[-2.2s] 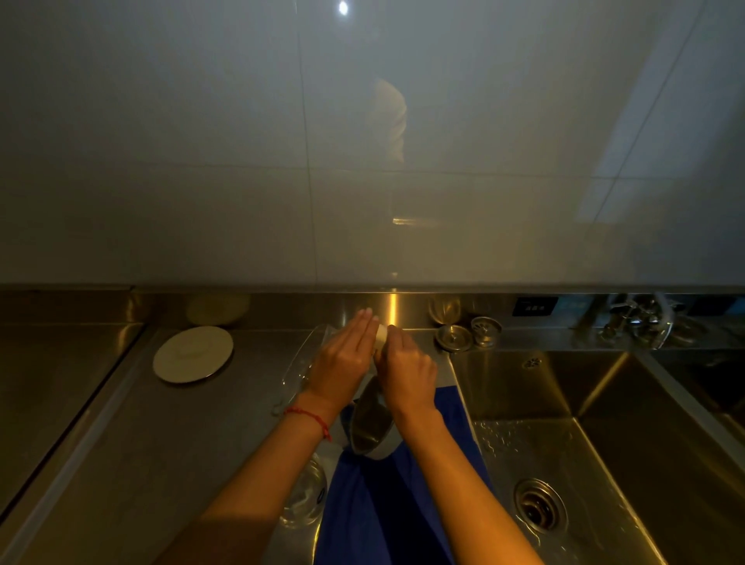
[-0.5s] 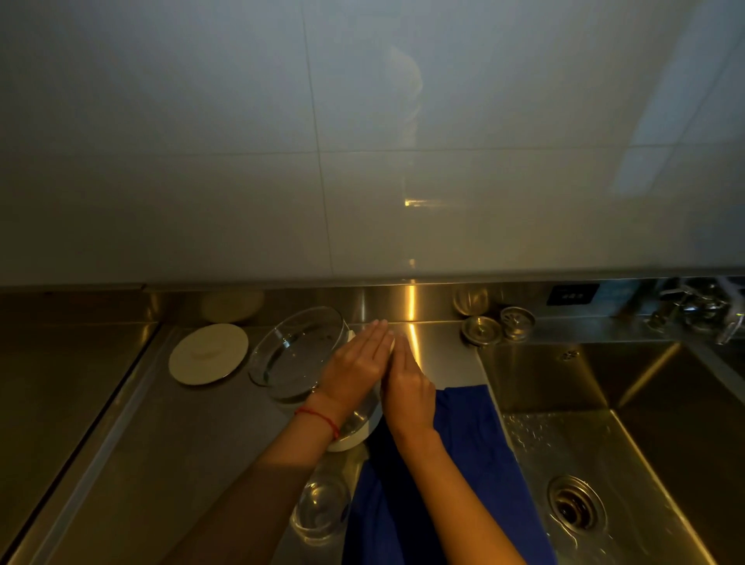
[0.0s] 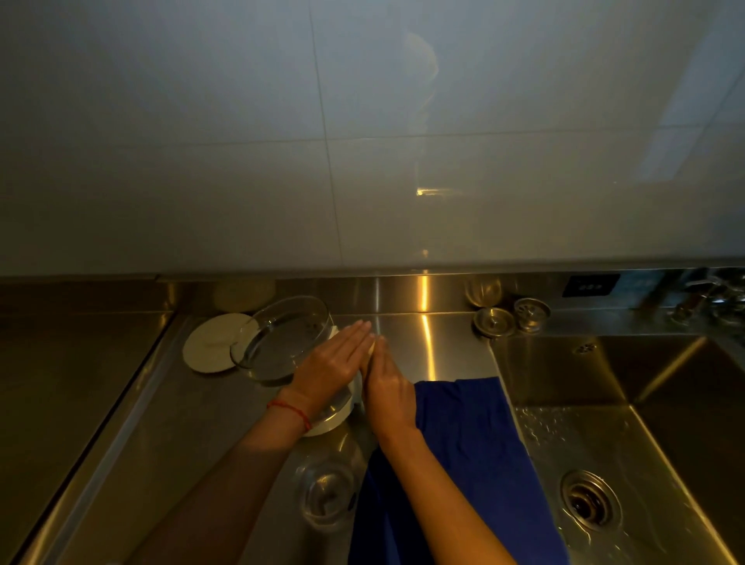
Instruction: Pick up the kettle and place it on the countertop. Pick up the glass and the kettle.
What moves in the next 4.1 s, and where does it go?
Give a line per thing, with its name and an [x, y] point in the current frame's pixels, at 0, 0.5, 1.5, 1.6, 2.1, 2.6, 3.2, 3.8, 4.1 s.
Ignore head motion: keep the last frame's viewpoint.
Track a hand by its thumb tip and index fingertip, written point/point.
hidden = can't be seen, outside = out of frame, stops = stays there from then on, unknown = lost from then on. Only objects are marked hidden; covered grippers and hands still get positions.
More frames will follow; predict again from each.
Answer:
glass kettle with white handle: [297, 361] [279, 361] [278, 371] stops
clear rounded drinking glass: [327, 493] [327, 493] [327, 493] [327, 493] [327, 493] [327, 493] [327, 493] [327, 493] [329, 477]
left hand: [348, 378]/[368, 342] [330, 399]/[352, 362] [356, 412]/[348, 379] [358, 413]/[348, 378] [344, 447]/[331, 408] [315, 490]/[304, 446] [333, 518]/[296, 450] [354, 520]/[308, 447] [354, 509]/[310, 448]
right hand: [355, 384]/[375, 337] [338, 405]/[350, 363] [369, 394]/[370, 362] [370, 401]/[371, 365] [371, 429]/[374, 389] [339, 468]/[346, 427] [339, 482]/[353, 441] [344, 466]/[357, 431] [343, 457]/[355, 424]

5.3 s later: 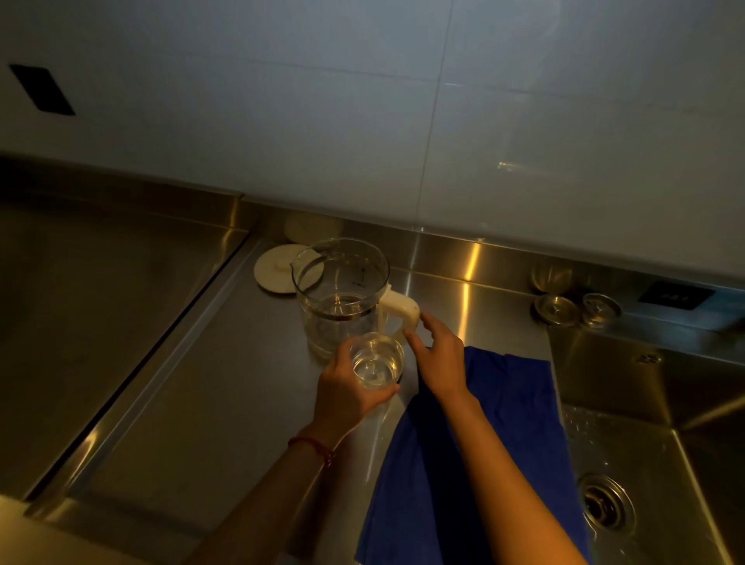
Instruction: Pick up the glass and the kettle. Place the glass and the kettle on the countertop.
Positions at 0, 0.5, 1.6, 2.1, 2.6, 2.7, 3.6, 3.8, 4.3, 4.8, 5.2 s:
glass kettle with white handle: [346, 299] [344, 302] [313, 323] [311, 322] [305, 322] [305, 321] [283, 330] [274, 333] [234, 336] [151, 343] [12, 373]
clear rounded drinking glass: [376, 361] [353, 370] [272, 406] [256, 405] [239, 402] [239, 402] [207, 382] [186, 381] [130, 396] [33, 443] outside
left hand: [402, 385]/[368, 340] [380, 393]/[344, 346] [293, 435]/[258, 386] [276, 437]/[240, 390] [256, 436]/[221, 384] [259, 436]/[219, 385] [217, 413]/[177, 365] [200, 411]/[156, 364] [147, 426]/[90, 375] [53, 471]/outside outside
right hand: [407, 328]/[420, 307] [398, 330]/[411, 308] [328, 380]/[334, 364] [318, 392]/[320, 371] [294, 397]/[300, 369] [294, 394]/[301, 368] [259, 377]/[264, 351] [248, 376]/[259, 349] [202, 380]/[216, 347] [111, 399]/[121, 357] outside

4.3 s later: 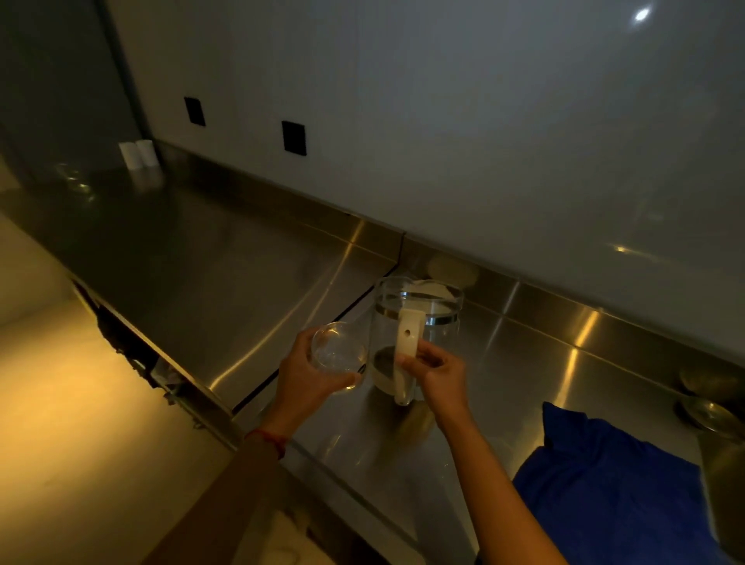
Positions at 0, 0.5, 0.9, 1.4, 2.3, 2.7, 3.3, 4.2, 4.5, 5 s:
glass kettle with white handle: [414, 335] [363, 321] [289, 313] [158, 296] [10, 246] outside outside [0, 178] [24, 174] [64, 174]
clear rounded drinking glass: [338, 355] [286, 368] [186, 381] outside outside outside outside outside outside outside
left hand: [360, 377]/[333, 329] [311, 383]/[268, 336] [221, 381]/[173, 341] [64, 356]/[6, 324] outside outside outside outside outside [4, 181]/outside
right hand: [398, 358]/[407, 338] [353, 348]/[357, 323] [272, 339]/[273, 317] [118, 320]/[115, 301] outside outside outside outside outside [14, 169]/[16, 161]

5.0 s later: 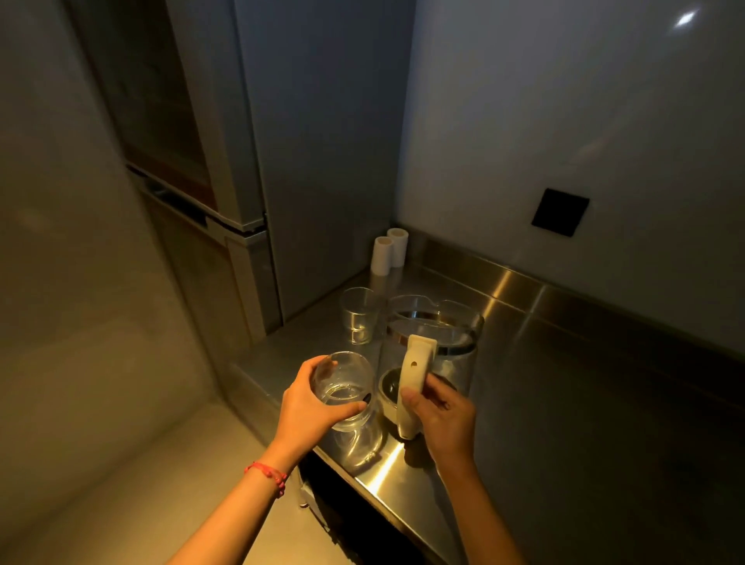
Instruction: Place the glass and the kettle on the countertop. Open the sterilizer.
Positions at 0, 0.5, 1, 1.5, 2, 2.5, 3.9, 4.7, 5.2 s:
left hand: [365, 405]/[335, 357] [360, 397]/[337, 351] [365, 393]/[340, 353] [364, 396]/[340, 357] [364, 399]/[340, 357] [364, 400]/[335, 353] [265, 387]/[258, 353] [137, 324]/[133, 298] [118, 269]/[114, 251]
right hand: [402, 390]/[407, 372] [397, 385]/[408, 366] [393, 386]/[401, 370] [387, 394]/[393, 380] [381, 404]/[388, 388] [384, 403]/[391, 387] [282, 381]/[295, 350] [145, 315]/[164, 292] [126, 260]/[141, 244]

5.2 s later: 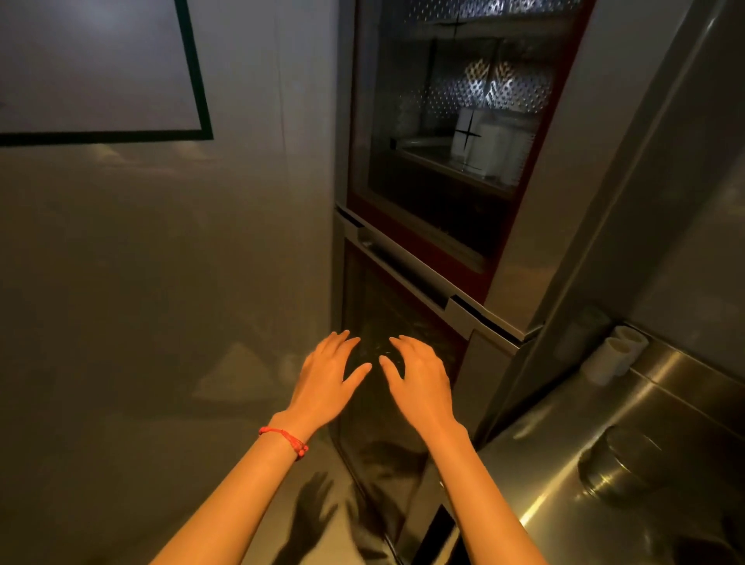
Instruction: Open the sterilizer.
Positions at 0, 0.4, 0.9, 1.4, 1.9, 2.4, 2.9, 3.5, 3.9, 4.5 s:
sterilizer's lower glass-panel door: [398, 373] [398, 373] [398, 373] [398, 373] [398, 373] [401, 362] [397, 362] [354, 362] [346, 372] [326, 397]
left hand: [368, 360]/[358, 330] [341, 304]/[337, 287] [339, 270]/[341, 253] [354, 258]/[361, 250] [362, 262]/[372, 249] [362, 263]/[372, 253] [364, 266]/[372, 255] [325, 278]/[331, 252] [314, 294]/[317, 265] [284, 321]/[287, 296]
right hand: [383, 354]/[391, 331] [345, 302]/[359, 288] [341, 266]/[356, 254] [361, 278]/[370, 255] [362, 282]/[378, 259] [363, 276]/[377, 256] [358, 275]/[375, 256] [328, 284]/[344, 262] [317, 295]/[332, 270] [290, 325]/[307, 299]

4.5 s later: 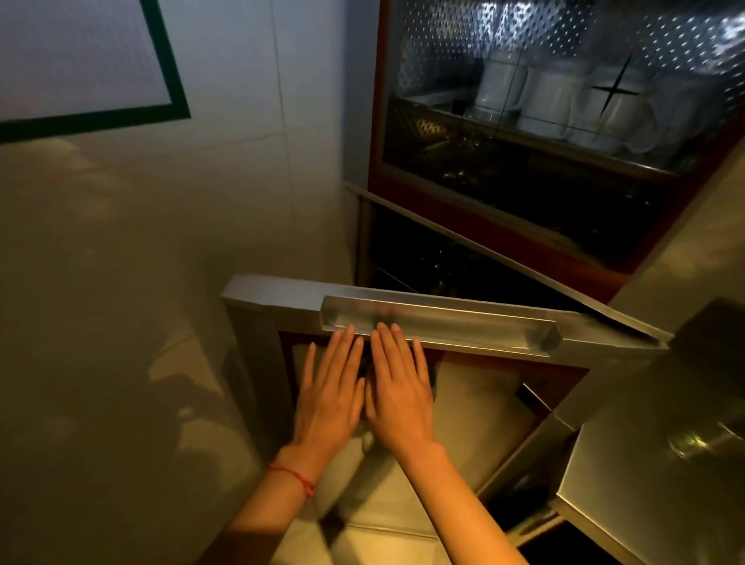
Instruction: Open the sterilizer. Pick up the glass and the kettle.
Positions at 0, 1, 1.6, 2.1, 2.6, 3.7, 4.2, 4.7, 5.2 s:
sterilizer's lower glass-panel door: [413, 437] [438, 539] outside outside [474, 516] stops
left hand: [363, 369]/[353, 334] [415, 543]/[393, 486] outside outside outside outside outside outside outside
right hand: [370, 372]/[377, 333] [426, 532]/[414, 460] outside/[477, 556] outside outside outside outside outside outside

